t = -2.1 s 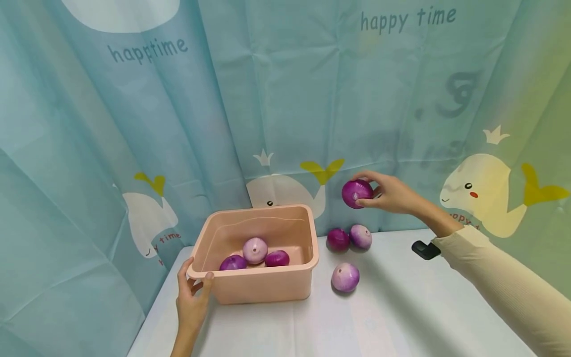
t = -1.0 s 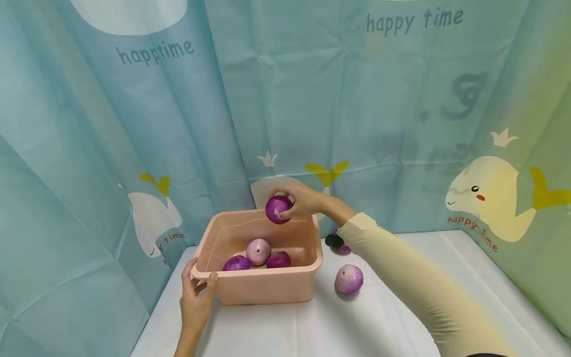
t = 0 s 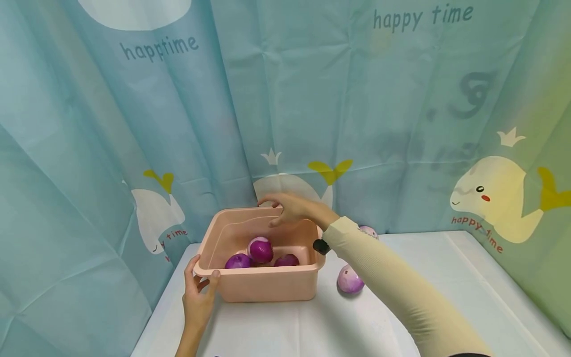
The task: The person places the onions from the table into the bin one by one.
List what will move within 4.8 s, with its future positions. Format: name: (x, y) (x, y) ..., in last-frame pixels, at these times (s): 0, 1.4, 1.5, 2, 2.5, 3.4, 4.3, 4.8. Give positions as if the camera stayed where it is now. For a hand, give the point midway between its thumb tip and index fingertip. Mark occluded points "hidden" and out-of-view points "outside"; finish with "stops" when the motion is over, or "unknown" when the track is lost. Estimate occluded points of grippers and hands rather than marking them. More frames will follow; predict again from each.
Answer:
right hand: (263, 216) (318, 218) (325, 219) (347, 230) (364, 233) (366, 240) (368, 242) (368, 232)

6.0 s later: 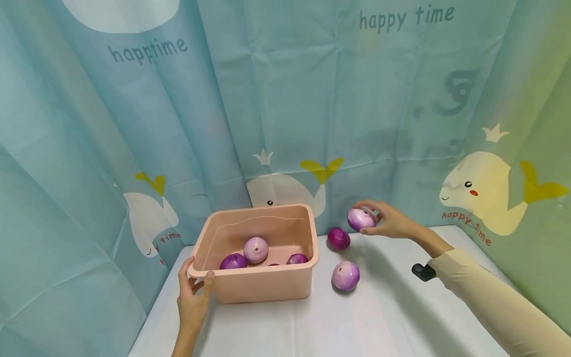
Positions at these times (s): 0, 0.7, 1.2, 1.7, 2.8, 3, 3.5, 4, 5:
pale purple onion: (361, 219) (356, 212) (328, 204) (295, 203) (258, 218) (258, 219) (281, 244) stops
right hand: (358, 222) (354, 217) (327, 207) (293, 207) (256, 224) (256, 225) (253, 224) (264, 217) (315, 221)

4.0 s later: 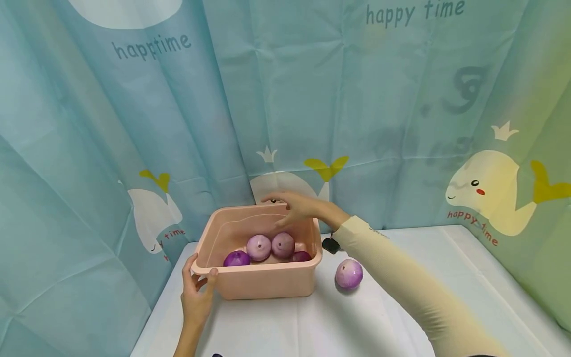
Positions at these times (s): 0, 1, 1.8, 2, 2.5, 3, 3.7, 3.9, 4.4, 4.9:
pale purple onion: (348, 274) (348, 274) (348, 274) (348, 274) (348, 272) (348, 273) (354, 257) (355, 244) (352, 210) (350, 199)
right hand: (268, 215) (319, 219) (345, 248) (345, 259) (346, 272) (346, 274) (352, 259) (354, 246) (352, 213) (349, 201)

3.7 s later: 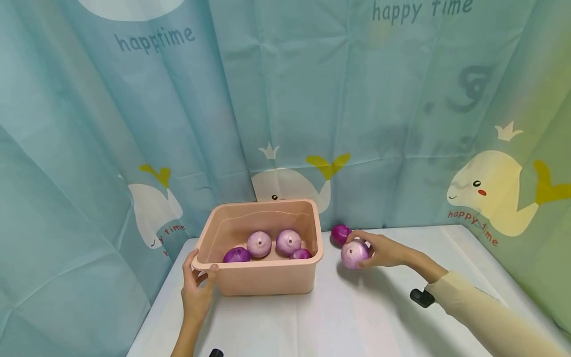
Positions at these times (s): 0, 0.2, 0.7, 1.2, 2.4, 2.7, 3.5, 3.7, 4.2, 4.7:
pale purple onion: (355, 255) (357, 242) (354, 208) (352, 197) (284, 198) (273, 208) (266, 221) (272, 253) stops
right hand: (353, 257) (355, 244) (354, 211) (351, 200) (282, 200) (269, 210) (262, 222) (263, 219) (285, 209) (317, 211)

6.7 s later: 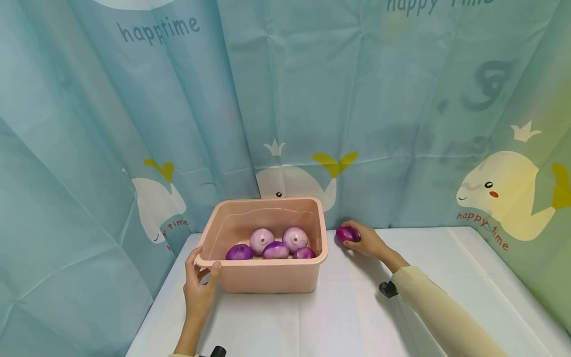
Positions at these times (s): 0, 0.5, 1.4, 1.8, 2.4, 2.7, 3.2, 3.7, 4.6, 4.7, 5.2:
dark purple onion: (347, 235) (351, 231) (356, 195) (354, 193) (315, 195) (293, 200) (273, 209) (267, 217) (273, 230) stops
right hand: (344, 235) (346, 234) (353, 197) (351, 195) (311, 198) (288, 204) (268, 215) (262, 223) (261, 217) (264, 216) (311, 211)

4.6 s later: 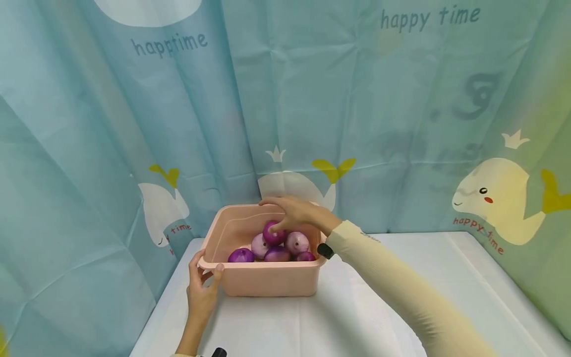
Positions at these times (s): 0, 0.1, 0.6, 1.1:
right hand: (263, 220) (266, 220) (311, 214) (371, 216)

